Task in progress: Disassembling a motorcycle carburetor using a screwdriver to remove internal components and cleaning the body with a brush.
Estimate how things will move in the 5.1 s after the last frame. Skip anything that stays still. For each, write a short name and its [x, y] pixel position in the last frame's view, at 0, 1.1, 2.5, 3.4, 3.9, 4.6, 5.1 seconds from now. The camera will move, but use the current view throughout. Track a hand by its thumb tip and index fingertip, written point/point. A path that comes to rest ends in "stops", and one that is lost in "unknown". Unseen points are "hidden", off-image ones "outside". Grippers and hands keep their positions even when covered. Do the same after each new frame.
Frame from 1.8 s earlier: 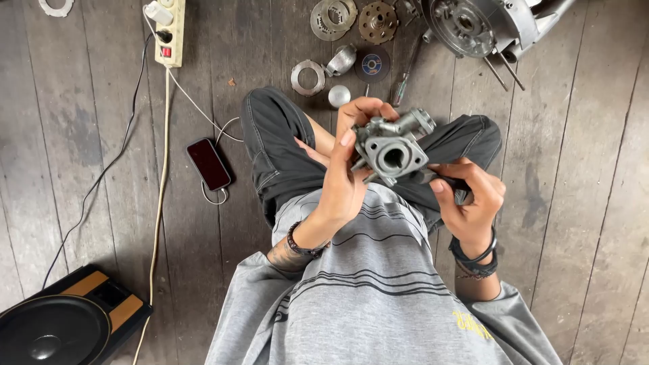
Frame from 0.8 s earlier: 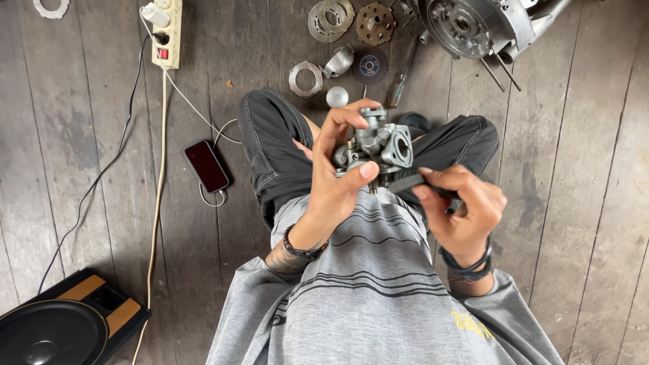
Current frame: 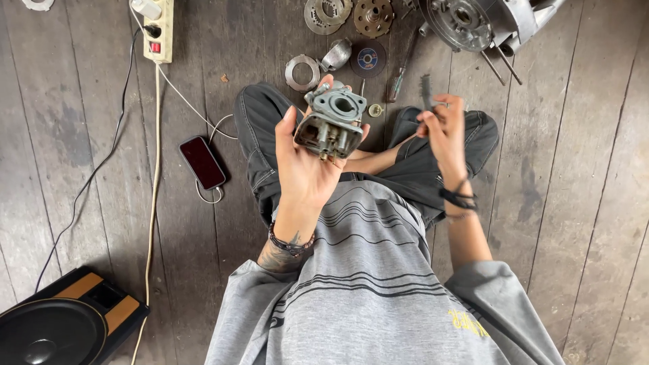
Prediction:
grey metal carburetor body: [332, 122] [313, 102] [269, 182] [275, 218] [293, 213] [322, 203] [336, 207]
black cleaning brush: [427, 99] [363, 91] hidden hidden [331, 90] stops
flat screwdriver with blue and amber handle: [362, 90] [362, 90] [413, 158] [406, 269] [389, 254] [437, 240] [427, 251]
left hand: [287, 100]/[324, 83] [286, 85]/[319, 76] [232, 227]/[245, 114] [272, 283]/[253, 158] [305, 287]/[269, 182] [310, 281]/[313, 167] [351, 284]/[313, 186]
right hand: [430, 111]/[436, 99] [359, 94]/[366, 71] [425, 154]/[405, 139] [446, 246]/[435, 240] [446, 234]/[430, 229] [500, 237]/[480, 215] [489, 250]/[480, 238]

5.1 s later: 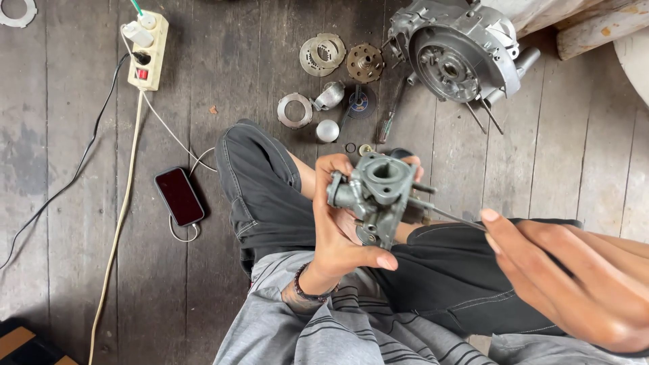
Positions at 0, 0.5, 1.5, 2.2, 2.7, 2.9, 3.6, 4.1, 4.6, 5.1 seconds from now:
grey metal carburetor body: [378, 197] [368, 199] [378, 201] [368, 189] [364, 194] [354, 193] [357, 237] [366, 237] [362, 210] [372, 224]
flat screwdriver with blue and amber handle: [481, 227] [505, 231] [473, 219] [460, 203] [488, 204] [504, 208] [453, 250] [455, 249] [439, 223] [452, 233]
left hand: [396, 272]/[353, 179] [370, 259]/[357, 169] [393, 265]/[356, 180] [389, 238]/[344, 170] [376, 249]/[340, 170] [360, 251]/[335, 164] [368, 282]/[327, 184] [354, 264]/[328, 196] [385, 255]/[336, 184] [389, 264]/[338, 202]
right hand: [513, 240]/[506, 228] [525, 248]/[519, 215] [519, 240]/[482, 208] [468, 210]/[460, 207] [502, 202]/[499, 235] [513, 212]/[487, 208] [487, 252]/[458, 233] [483, 247]/[460, 229] [447, 223]/[447, 246] [460, 230]/[463, 255]

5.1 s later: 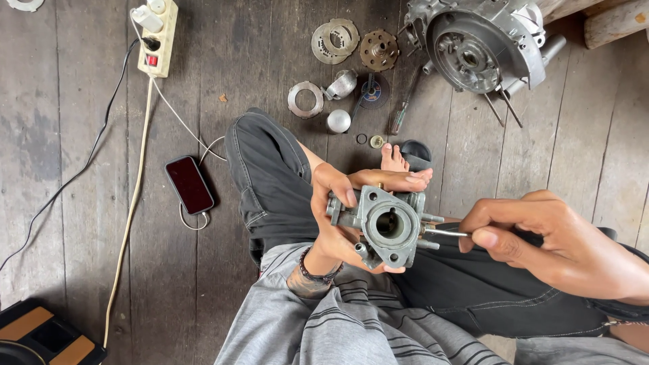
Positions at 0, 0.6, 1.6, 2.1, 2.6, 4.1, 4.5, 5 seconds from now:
grey metal carburetor body: [383, 225] [337, 213] [368, 241] [358, 236] [361, 238] [367, 243] stops
flat screwdriver with blue and amber handle: [467, 235] [488, 233] [457, 251] [464, 247] [463, 249] [460, 247] [459, 248] [468, 257]
left hand: [399, 266]/[349, 201] [363, 259]/[314, 184] [376, 270]/[333, 211] [385, 278]/[330, 204] [385, 278]/[331, 211] [359, 256]/[334, 219] [357, 259]/[335, 214] [374, 269]/[351, 214]
right hand: [476, 233]/[477, 259] [505, 236]/[498, 232] [483, 255]/[469, 247] [490, 254]/[482, 243] [491, 255]/[479, 244] [486, 253]/[475, 242] [488, 254]/[476, 243] [486, 259]/[476, 246]

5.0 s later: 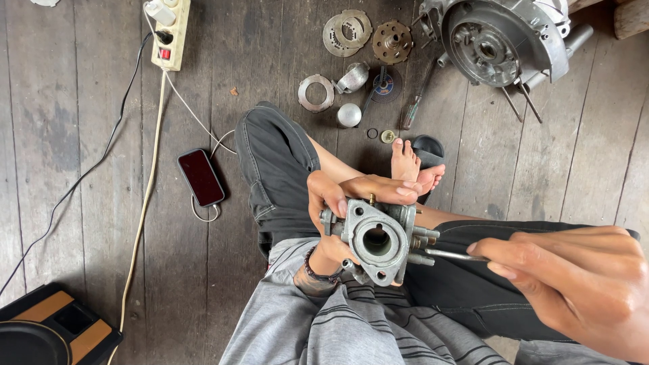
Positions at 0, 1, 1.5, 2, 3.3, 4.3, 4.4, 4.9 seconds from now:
grey metal carburetor body: [375, 241] [389, 252] [374, 288] [337, 205] [330, 149] [347, 113] [343, 114] [339, 127]
flat screwdriver with blue and amber handle: [479, 260] [464, 253] [478, 217] [505, 230] hidden outside outside outside
left hand: [379, 269]/[357, 212] [375, 267]/[336, 246] [304, 283]/[331, 270] [332, 254]/[318, 142] [310, 172]/[322, 102] [338, 133]/[337, 77] [334, 134]/[332, 77] [324, 147]/[334, 91]
right hand: [498, 262]/[488, 249] [495, 265]/[480, 246] [506, 229]/[490, 220] [500, 238]/[507, 205] outside outside outside outside

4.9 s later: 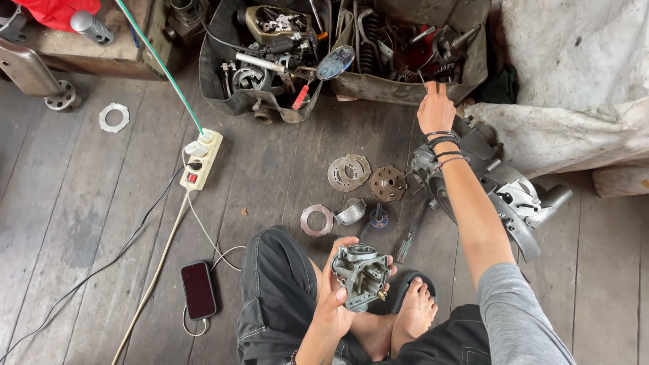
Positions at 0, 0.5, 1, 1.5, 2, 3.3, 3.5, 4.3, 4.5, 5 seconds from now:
grey metal carburetor body: [360, 274] [356, 272] [357, 285] [355, 324] [364, 357] outside outside outside outside outside
flat screwdriver with blue and amber handle: [424, 83] [418, 109] [401, 108] [449, 305] outside outside outside outside outside outside
left hand: [348, 295]/[356, 239] [345, 293]/[350, 235] [350, 315]/[349, 244] outside/[337, 250] outside/[351, 283] outside/[369, 324] outside/[368, 328] outside/[367, 348] outside/[364, 344] outside/[373, 349]
right hand: [429, 100]/[428, 85] [423, 120]/[420, 112] [405, 118]/[403, 118] [464, 321]/[451, 285] outside outside outside outside outside outside

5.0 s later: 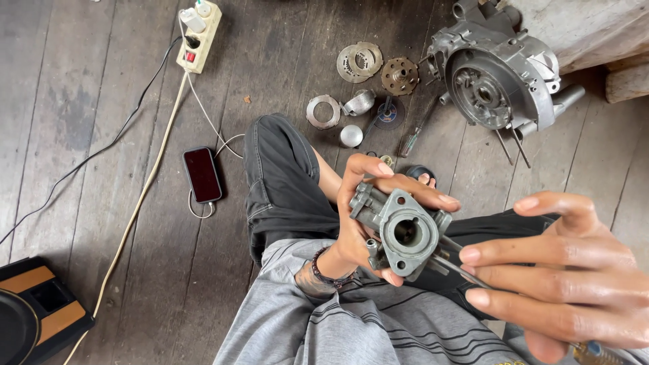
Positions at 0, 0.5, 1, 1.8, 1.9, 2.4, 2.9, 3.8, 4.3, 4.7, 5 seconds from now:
grey metal carburetor body: [400, 231] [394, 222] [412, 202] [426, 214] [426, 213] [415, 213] [424, 218] [419, 195] [462, 202] [449, 192] [435, 187]
flat screwdriver with blue and amber handle: [563, 340] [569, 332] [561, 291] [548, 313] [548, 312] [571, 311] [567, 315] [494, 282] [630, 270] [616, 286] [478, 286]
left hand: [400, 283]/[386, 177] [376, 268]/[387, 166] [378, 193]/[417, 154] [400, 215]/[436, 173] [401, 213]/[433, 172] [381, 208]/[426, 172] [391, 210]/[435, 180] [389, 178]/[422, 152] [453, 231]/[439, 158] [430, 202]/[431, 146] [418, 200]/[416, 146]
right hand: outside/[477, 313] [551, 362]/[482, 309] [508, 295]/[467, 256] [496, 308]/[465, 274] [493, 307]/[462, 271] [511, 292]/[483, 261] [508, 305]/[477, 266] [546, 353]/[489, 297] [631, 312]/[617, 284] [639, 281]/[613, 293] [479, 320]/[454, 300]

